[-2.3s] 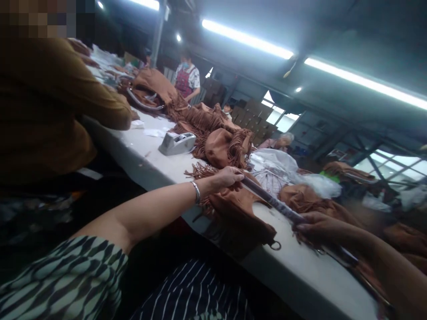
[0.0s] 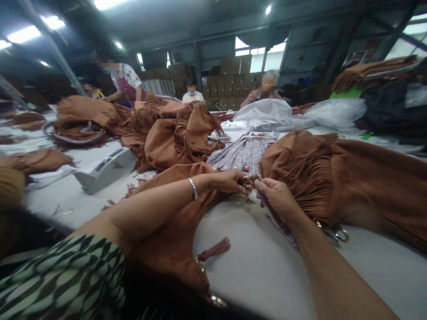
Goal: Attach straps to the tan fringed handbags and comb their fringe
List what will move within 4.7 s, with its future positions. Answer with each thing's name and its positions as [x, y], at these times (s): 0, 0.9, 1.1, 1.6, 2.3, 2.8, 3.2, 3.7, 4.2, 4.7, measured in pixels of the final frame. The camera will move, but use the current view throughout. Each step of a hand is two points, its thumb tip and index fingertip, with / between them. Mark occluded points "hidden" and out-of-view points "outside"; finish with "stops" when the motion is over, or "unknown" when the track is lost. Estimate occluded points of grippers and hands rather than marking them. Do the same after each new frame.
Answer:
tan fringed suede handbag: [170, 222] [166, 235] [167, 239] [165, 240] [164, 242] [167, 239] [165, 238] [164, 235] [164, 238] [164, 239]
plastic-wrapped brown strap: [280, 222] [271, 221] [272, 223] [275, 219] [268, 230] [271, 230] [268, 225] [275, 224] [271, 224] [274, 221]
left hand: [248, 195]/[247, 191] [240, 192]/[239, 189] [241, 195]/[240, 188] [241, 195]/[239, 190] [241, 198]/[242, 194] [239, 203]/[237, 197] [245, 191]/[241, 186] [249, 198]/[249, 190] [247, 194]/[246, 183] [249, 196]/[248, 189]
right hand: [252, 181]/[256, 189] [242, 194]/[244, 199] [245, 194]/[249, 201] [248, 190]/[255, 199] [240, 193]/[247, 196] [241, 193]/[248, 197] [242, 185]/[248, 190] [247, 189]/[254, 194] stops

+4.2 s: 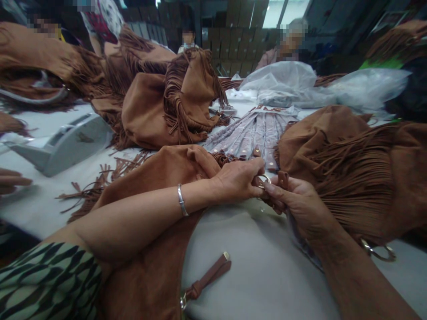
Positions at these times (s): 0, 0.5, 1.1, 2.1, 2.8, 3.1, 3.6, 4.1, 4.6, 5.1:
tan fringed suede handbag: [150, 238] [151, 238] [152, 237] [154, 241] [153, 241] [150, 244] [148, 246] [148, 242] [147, 234] [165, 200]
plastic-wrapped brown strap: [304, 244] [310, 242] [307, 242] [306, 242] [312, 247] [313, 254] [303, 261] [308, 248] [309, 247] [356, 295]
left hand: [263, 191]/[263, 176] [265, 194]/[263, 183] [263, 198]/[258, 189] [261, 205]/[258, 194] [258, 204]/[260, 197] [257, 210]/[264, 200] [255, 202]/[260, 189] [258, 193]/[252, 188] [260, 192]/[250, 188] [262, 196]/[248, 191]
right hand: [264, 184]/[268, 190] [265, 186]/[269, 191] [263, 188]/[269, 194] [261, 181]/[267, 199] [265, 189]/[268, 208] [264, 199]/[268, 214] [255, 200]/[259, 216] [266, 186]/[265, 201] [267, 187]/[266, 197] [261, 194]/[258, 192]

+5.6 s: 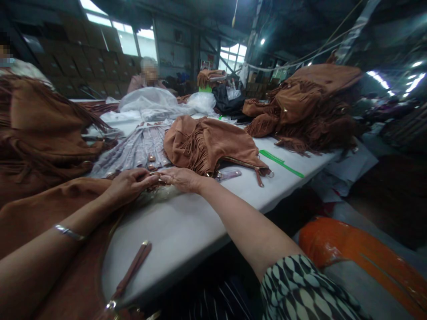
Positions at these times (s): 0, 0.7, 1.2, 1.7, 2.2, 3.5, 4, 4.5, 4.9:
tan fringed suede handbag: [60, 240] [42, 279] [33, 286] [10, 282] stops
plastic-wrapped brown strap: [204, 178] [214, 193] [222, 205] [201, 219] [145, 220] [167, 195] [175, 187] [178, 187] [173, 196]
left hand: [157, 178]/[151, 184] [154, 170]/[150, 179] [166, 185]/[160, 191] [199, 254]/[184, 264] [145, 237]/[159, 255] [173, 213]/[183, 216] [159, 201]/[165, 227] [163, 218]/[167, 229] [152, 227]/[146, 243]

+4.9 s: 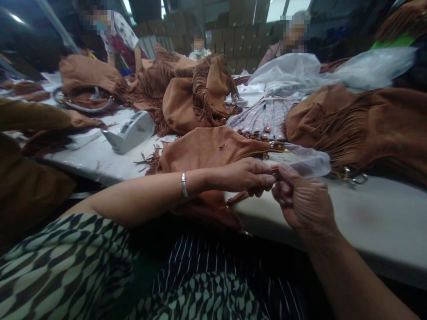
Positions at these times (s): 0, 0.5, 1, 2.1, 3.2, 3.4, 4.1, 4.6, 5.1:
tan fringed suede handbag: [199, 164] [195, 169] [218, 164] [226, 161] [216, 161] [212, 163] [201, 154] [201, 161] [201, 161]
plastic-wrapped brown strap: [319, 164] [317, 158] [333, 137] [320, 139] [314, 141] [306, 149] [307, 147] [305, 147] [312, 148]
left hand: [276, 181]/[269, 189] [232, 234]/[239, 227] [277, 147]/[265, 139] [276, 148]/[265, 153] [282, 178]/[267, 168] [276, 189]/[277, 179] [247, 182]/[255, 168] [265, 183]/[253, 176] [265, 184]/[254, 175]
right hand: [276, 165]/[283, 175] [275, 163]/[281, 167] [307, 133]/[310, 143] [290, 151]/[285, 156] [285, 154]/[286, 163] [280, 167]/[286, 179] [277, 159]/[269, 168] [270, 156]/[267, 157] [281, 164]/[279, 164]

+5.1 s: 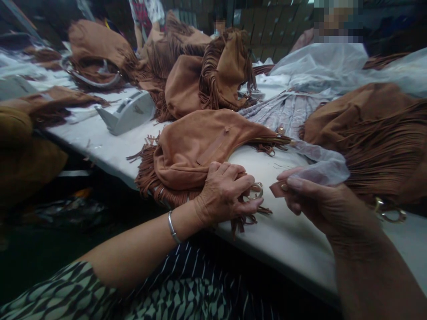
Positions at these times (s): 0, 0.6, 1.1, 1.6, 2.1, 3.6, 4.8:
tan fringed suede handbag: [195, 156] [195, 155] [193, 151] [192, 152] [192, 151] [186, 152] [188, 155]
plastic-wrapped brown strap: [337, 167] [313, 166] [308, 166] [317, 170] [317, 168] [292, 154] [304, 166]
left hand: [261, 199]/[251, 185] [256, 191]/[247, 183] [253, 192]/[247, 183] [254, 193]/[248, 184] [256, 189]/[247, 183] [256, 190]/[247, 180] [257, 210]/[249, 197]
right hand: [287, 180]/[284, 178] [272, 182]/[270, 188] [264, 186]/[266, 189] [267, 186]/[271, 186] [265, 181]/[269, 185] [251, 172]/[260, 177] [269, 181]/[272, 184]

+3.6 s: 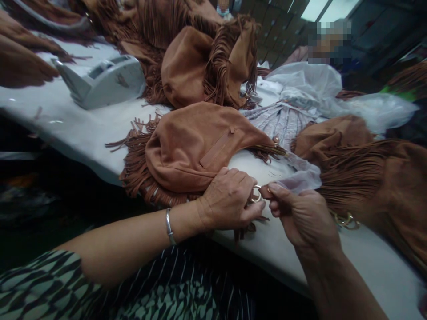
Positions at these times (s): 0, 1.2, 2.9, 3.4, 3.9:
tan fringed suede handbag: [190, 151] [197, 155] [202, 146] [211, 73] [220, 3]
plastic-wrapped brown strap: [312, 177] [314, 187] [310, 197] [294, 111] [279, 38]
left hand: [265, 203]/[253, 190] [262, 222]/[252, 207] [208, 178]/[207, 173] unknown
right hand: [267, 187]/[271, 191] [279, 197]/[278, 197] unknown

